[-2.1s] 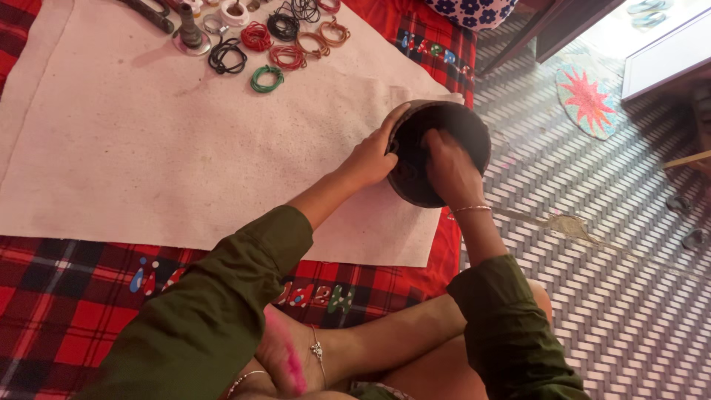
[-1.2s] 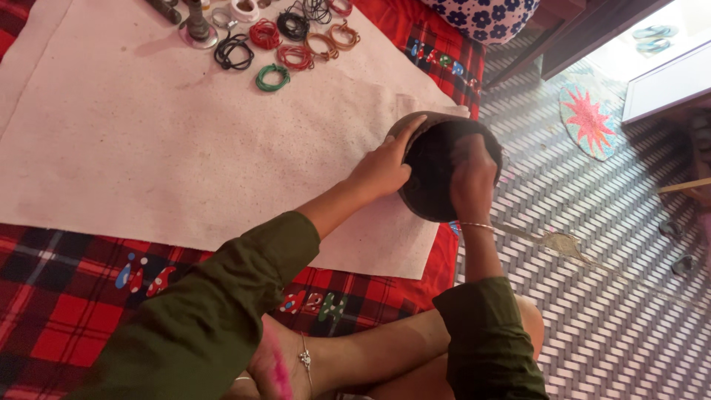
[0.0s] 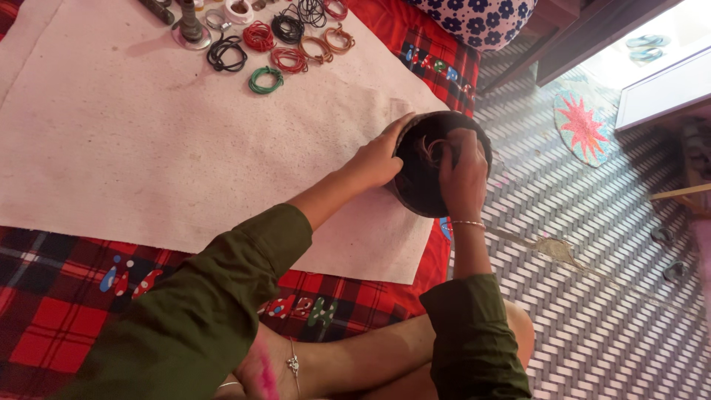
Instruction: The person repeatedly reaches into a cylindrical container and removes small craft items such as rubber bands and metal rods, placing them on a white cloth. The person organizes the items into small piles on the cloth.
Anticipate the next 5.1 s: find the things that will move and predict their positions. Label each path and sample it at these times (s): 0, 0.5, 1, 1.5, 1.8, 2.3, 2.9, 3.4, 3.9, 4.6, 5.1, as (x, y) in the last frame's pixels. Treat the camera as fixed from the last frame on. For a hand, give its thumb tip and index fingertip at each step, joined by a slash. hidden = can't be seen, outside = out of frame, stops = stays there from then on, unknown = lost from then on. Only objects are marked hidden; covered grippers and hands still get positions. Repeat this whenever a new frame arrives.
black cylindrical container: (439, 163) (425, 149) (424, 153) (438, 143) (438, 143) (438, 143) (438, 143) (438, 143) (438, 143) (438, 143) (422, 145)
thin reddish-brown wire coil: (433, 150) (432, 126) (443, 112) (380, 139) (347, 130) (303, 99) (372, 25) (364, 15) (352, 29) stops
left hand: (392, 162)/(410, 110) (396, 143)/(406, 104) (412, 114)/(390, 79) (379, 84)/(407, 111) (347, 141)/(358, 141) (303, 106)/(312, 107) (328, 106)/(313, 100) (331, 91)/(315, 88) (334, 92)/(315, 89) (407, 85)/(369, 69) (404, 128)/(402, 97)
right hand: (449, 145)/(454, 135) (447, 126)/(449, 115) (459, 112)/(466, 107) (389, 121)/(390, 116) (349, 130)/(345, 116) (314, 112)/(307, 108) (385, 37)/(383, 36) (374, 21)/(378, 17) (392, 11)/outside (483, 107)/(513, 99) (463, 144)/(475, 132)

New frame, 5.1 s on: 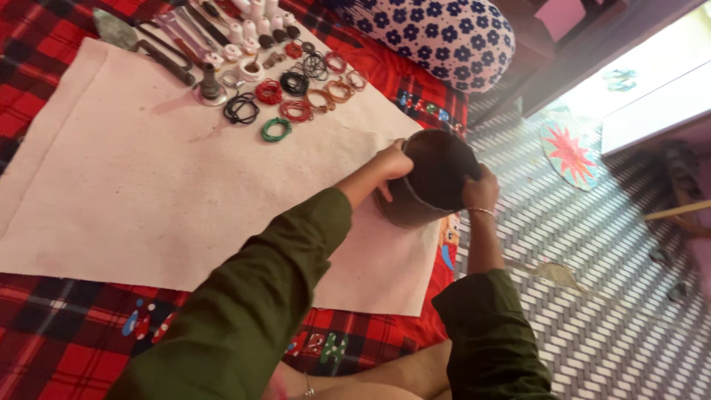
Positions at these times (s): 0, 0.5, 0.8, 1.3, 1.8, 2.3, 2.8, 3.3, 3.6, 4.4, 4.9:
black cylindrical container: (429, 178) (436, 206) (430, 207) (432, 205) (427, 192) (419, 176) (425, 173) (425, 173) (425, 173) (426, 176) (443, 180)
tangled dark wire bundle: hidden hidden hidden hidden hidden (443, 140) (477, 142) (355, 89) (330, 83) (328, 100) (328, 100)
left hand: (410, 165)/(407, 137) (387, 208)/(397, 164) (387, 210)/(396, 161) (384, 206)/(390, 161) (382, 198)/(390, 156) (400, 160)/(397, 136) (389, 164)/(366, 162) (301, 186)/(290, 209) (303, 183)/(286, 212) (373, 143)/(347, 168) (416, 185)/(399, 155)
right hand: (468, 174)/(478, 162) (477, 204)/(482, 189) (458, 205)/(454, 191) (422, 213)/(421, 210) (423, 200)/(417, 192) (450, 149)/(453, 130) (483, 144)/(494, 132) (360, 81)/(368, 70) (332, 79)/(333, 66) (462, 166)/(488, 151) (482, 189)/(486, 167)

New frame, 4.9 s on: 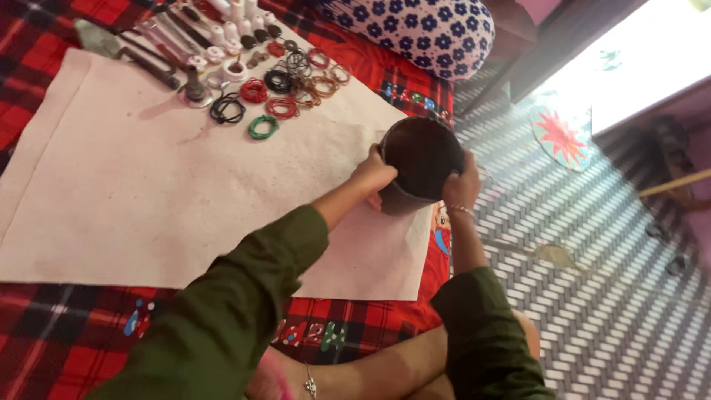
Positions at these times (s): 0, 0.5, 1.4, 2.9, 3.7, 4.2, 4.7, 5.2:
black cylindrical container: (418, 166) (422, 193) (414, 189) (375, 171) stops
small red wire coil: hidden (395, 206) hidden (377, 133) (283, 153) (280, 157) (282, 156) (274, 158)
left hand: (390, 172)/(373, 144) (381, 212)/(370, 163) (380, 209)/(363, 162) (334, 147)/(315, 165) (254, 180)/(261, 206) stops
right hand: (457, 172)/(461, 150) (459, 204)/(471, 175) (413, 178)/(411, 169) (391, 133)/(393, 133) (291, 157)/(297, 148) (285, 159)/(297, 147) (286, 160)/(294, 144) (282, 163)/(289, 148)

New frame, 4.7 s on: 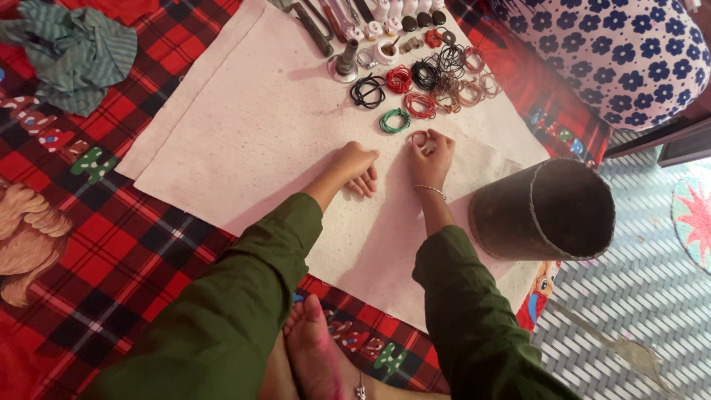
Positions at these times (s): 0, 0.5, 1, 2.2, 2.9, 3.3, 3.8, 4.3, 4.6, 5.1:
black cylindrical container: (542, 211) (542, 211) (542, 211) (542, 211) (542, 211) (542, 211) (621, 188) (609, 192) (617, 210) (602, 218)
small red wire coil: (420, 139) (412, 137) (410, 139) (449, 112) stops
left hand: (376, 152)/(372, 177) (374, 151)/(371, 176) (374, 152)/(371, 177) (378, 173)/(373, 164) (368, 181)/(369, 150) (418, 163)/(412, 137) (595, 162)/(537, 132) (557, 177)/(566, 145) (551, 200)/(566, 145) (515, 223)/(548, 167)
right hand: (414, 142)/(430, 129) (409, 144)/(421, 131) (405, 146)/(418, 134) (414, 153)/(432, 142) (387, 192)/(399, 160) (436, 196)/(451, 162) (565, 217)/(605, 201) (557, 231)/(571, 214) (540, 264)/(556, 238) (547, 242)/(540, 232)

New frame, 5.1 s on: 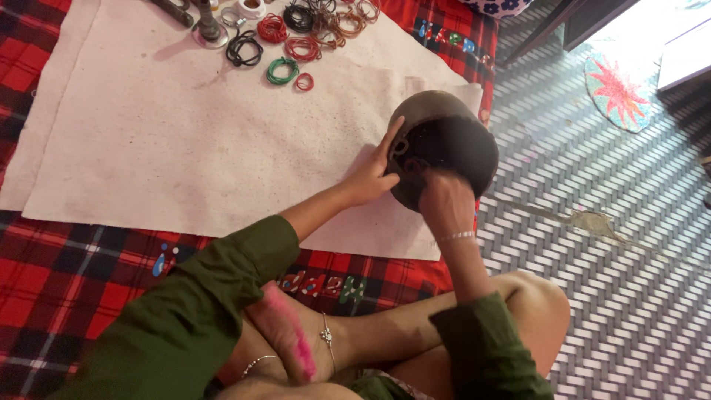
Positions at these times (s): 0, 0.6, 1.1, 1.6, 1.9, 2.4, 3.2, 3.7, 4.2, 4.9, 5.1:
black cylindrical container: (442, 150) (435, 150) (433, 150) (440, 121) (429, 117) (409, 156) stops
small pale wire coil: (400, 147) (400, 147) (400, 147) (427, 113) (443, 93) (443, 88) (169, 126) (140, 134) (140, 138) (140, 142) (169, 142)
left hand: (395, 178)/(400, 115) (392, 177)/(397, 115) (390, 172)/(396, 110) (402, 130)/(398, 84) (420, 107)/(413, 87) (319, 133)/(300, 118) (159, 130)/(169, 141) (129, 134)/(150, 144) (137, 139)/(145, 144) (137, 139)/(151, 148) (145, 116)/(167, 130)
right hand: (431, 185)/(424, 178) (410, 167)/(422, 158) (417, 156)/(417, 148) (443, 105)/(440, 95) (454, 87)/(445, 78) (453, 91)/(452, 82) (175, 120)/(170, 116) (141, 144)/(131, 132) (139, 145)/(138, 139) (138, 164)/(120, 133) (166, 154)/(161, 131)

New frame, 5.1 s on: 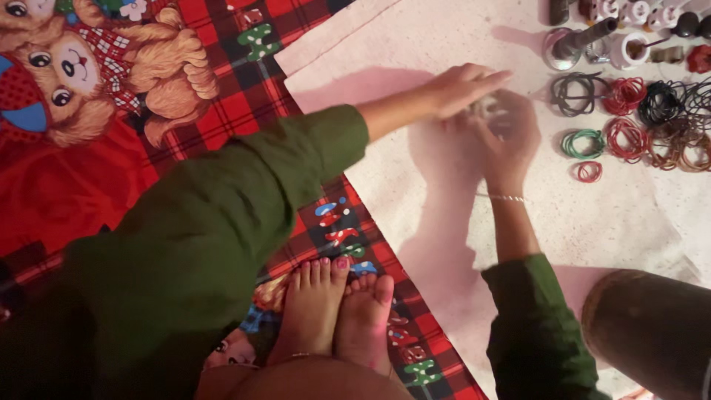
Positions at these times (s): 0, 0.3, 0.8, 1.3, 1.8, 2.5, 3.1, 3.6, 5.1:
small pale wire coil: (484, 107) (587, 180) (616, 179) (612, 176) (611, 170) hidden hidden hidden (606, 170)
green wire coil: (583, 143) (583, 143) (583, 143) (583, 143) (583, 143) (569, 136) stops
left hand: (504, 76)/(495, 97) (501, 133)/(481, 128) (504, 127)/(476, 129) (503, 124)/(473, 129) (501, 120)/(473, 126) (495, 125)/(470, 130) stops
right hand: (474, 114)/(495, 95) (560, 170)/(599, 170) (622, 182)/(643, 175) (605, 180)/(626, 172) (574, 177)/(598, 165) (553, 152)/(568, 137) (566, 160)/(589, 143) (594, 167)/(603, 166) (603, 177)/(629, 170)

